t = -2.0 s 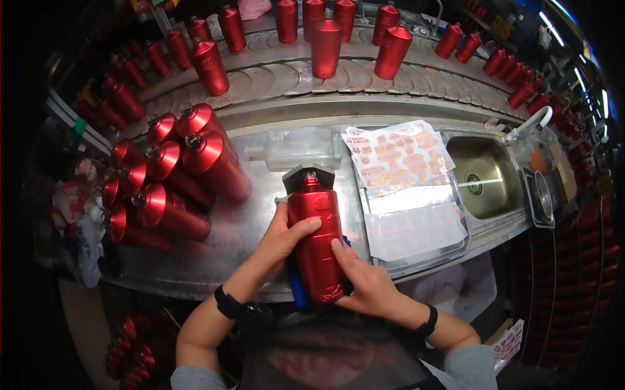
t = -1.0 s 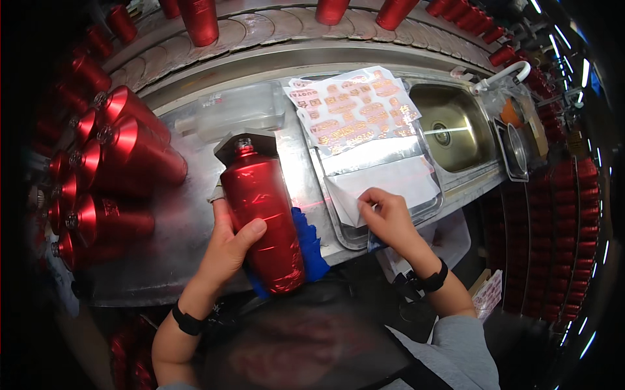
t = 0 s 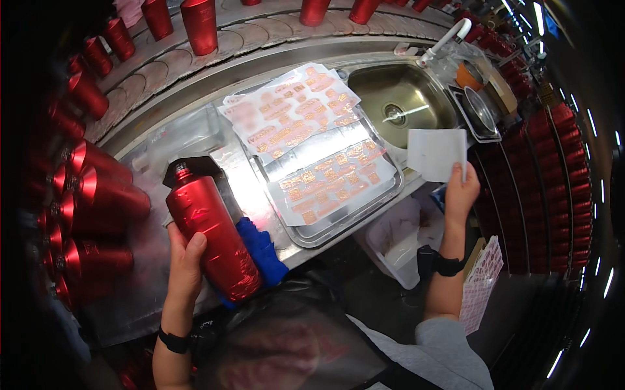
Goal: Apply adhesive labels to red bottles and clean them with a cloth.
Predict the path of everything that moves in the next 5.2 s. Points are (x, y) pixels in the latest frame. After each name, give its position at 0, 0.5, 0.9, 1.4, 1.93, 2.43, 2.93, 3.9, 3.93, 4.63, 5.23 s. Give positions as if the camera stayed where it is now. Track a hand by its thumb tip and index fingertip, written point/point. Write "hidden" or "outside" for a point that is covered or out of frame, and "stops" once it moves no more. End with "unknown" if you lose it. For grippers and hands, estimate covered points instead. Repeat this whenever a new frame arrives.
red bottle: (212, 232) (208, 234) (194, 234) (207, 236) (212, 234) (211, 232) (213, 234) (206, 234) stops
white backing paper sheet: (436, 154) (424, 229) hidden hidden hidden hidden hidden hidden hidden hidden hidden
dark blue squeegee: (438, 195) (439, 251) (440, 246) (425, 200) (362, 118) (404, 128) (415, 127) hidden hidden (255, 256) hidden
gold lettered decal label: hidden hidden hidden hidden hidden hidden (393, 112) (197, 216) (197, 216) (205, 217) (205, 217)
left hand: (198, 233)/(192, 210) (187, 231)/(185, 206) (169, 227)/(178, 209) (190, 239)/(185, 212) (200, 238)/(192, 210) (208, 237)/(196, 206) (217, 233)/(192, 203) (194, 232)/(180, 200) (194, 233)/(179, 201) (187, 225)/(180, 198) (196, 236)/(179, 200)
right hand: (458, 165)/(457, 162) (442, 233)/(443, 239) (452, 229)/(449, 229) (426, 161)/(426, 153) (349, 100)/(359, 96) (391, 112)/(396, 113) (401, 104)/(400, 103) (210, 215)/(204, 187) (210, 216)/(205, 186) (214, 223)/(225, 188) (215, 230)/(224, 188)

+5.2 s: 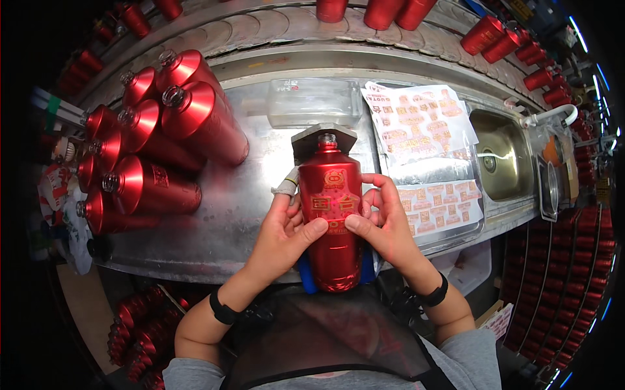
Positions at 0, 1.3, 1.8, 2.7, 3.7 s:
left hand: (327, 222)/(303, 170) (319, 199)/(302, 163) (320, 201)/(302, 162) (326, 181)/(307, 152) (325, 171)/(314, 149)
right hand: (344, 221)/(360, 180) (346, 197)/(357, 178) (338, 202)/(357, 179) (335, 182)/(359, 166) (337, 174)/(356, 165)

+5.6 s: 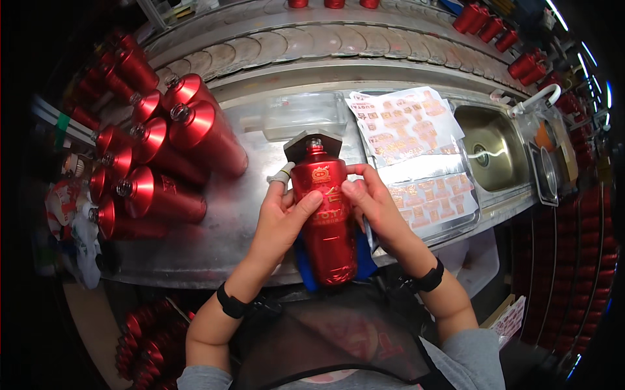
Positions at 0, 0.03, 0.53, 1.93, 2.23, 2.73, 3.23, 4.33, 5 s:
dark blue squeegee: (368, 232) (368, 233) (369, 250) (374, 252) (373, 252) (372, 252) (374, 252) (366, 236) (394, 198)
left hand: (316, 194)/(299, 167) (317, 194)/(300, 167) (330, 198)/(295, 163) (327, 221)/(299, 176) (322, 217)/(302, 175) (311, 210)/(302, 180) (316, 214)/(304, 181) (314, 190)/(291, 162) (325, 209)/(298, 172)
right hand: (343, 187)/(344, 173) (341, 189)/(344, 174) (335, 209)/(344, 175) (339, 215)/(345, 183) (337, 215)/(345, 183) (345, 210)/(347, 185) (347, 209)/(347, 185) (338, 187)/(345, 174) (397, 158)/(380, 163)

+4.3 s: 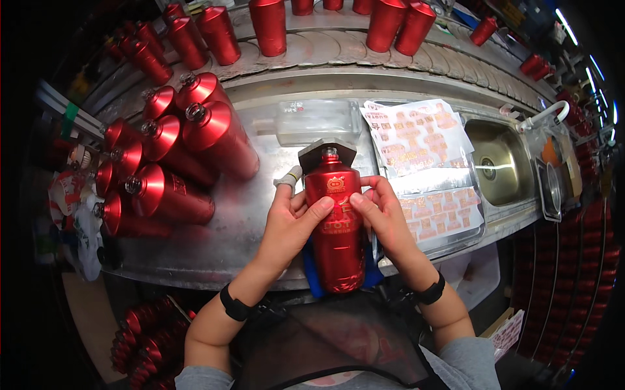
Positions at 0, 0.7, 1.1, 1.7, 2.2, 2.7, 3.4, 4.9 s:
dark blue squeegee: (375, 246) (404, 209) (342, 206) (363, 181) (346, 235) (384, 213) (386, 208) (367, 256)
left hand: (327, 198)/(304, 168) (337, 217)/(310, 179) (339, 230)/(314, 183) (339, 225)/(317, 185) (322, 229)/(308, 190) (334, 205)/(308, 170) (322, 243)/(322, 206) (349, 245)/(347, 215)
right hand: (351, 196)/(357, 183) (409, 169)/(391, 173) (340, 206)/(346, 188) (360, 185)/(364, 168) (361, 247)/(348, 236) (380, 202)/(391, 198) (387, 196)/(396, 193) (361, 225)/(364, 227)

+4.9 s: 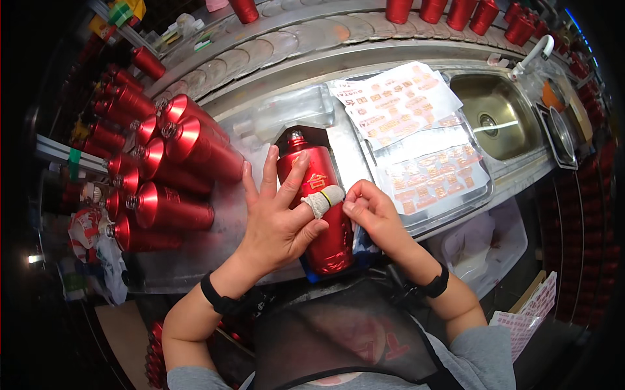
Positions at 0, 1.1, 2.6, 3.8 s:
left hand: (328, 223)/(325, 195) (297, 235)/(299, 207) (300, 231)/(302, 208) (290, 217)/(289, 191)
right hand: (344, 203)/(349, 205) (339, 195)/(351, 197) (333, 196)/(347, 190) (338, 196)/(350, 187)

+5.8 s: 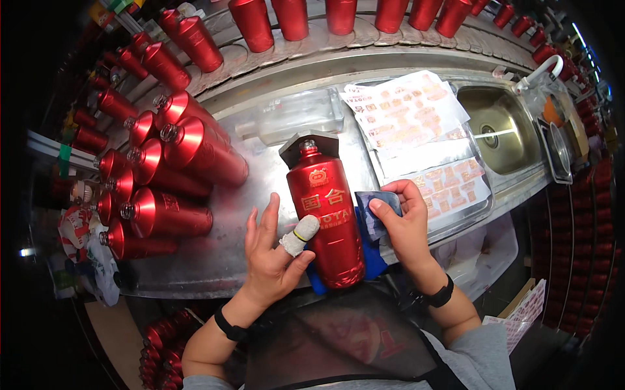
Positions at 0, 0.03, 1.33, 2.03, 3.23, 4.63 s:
dark blue squeegee: (377, 212) (377, 212) (359, 207) (326, 179) (483, 193) hidden
left hand: (313, 253)/(309, 224) (314, 252)/(309, 224) (303, 232)/(300, 201) (295, 226)/(293, 196) (326, 258)/(290, 198) (327, 259)/(288, 195)
right hand: (371, 202)/(382, 190) (371, 202)/(383, 190) (369, 214)/(363, 209) (339, 187)/(330, 181) (482, 169)/(491, 166) (486, 175)/(476, 168)

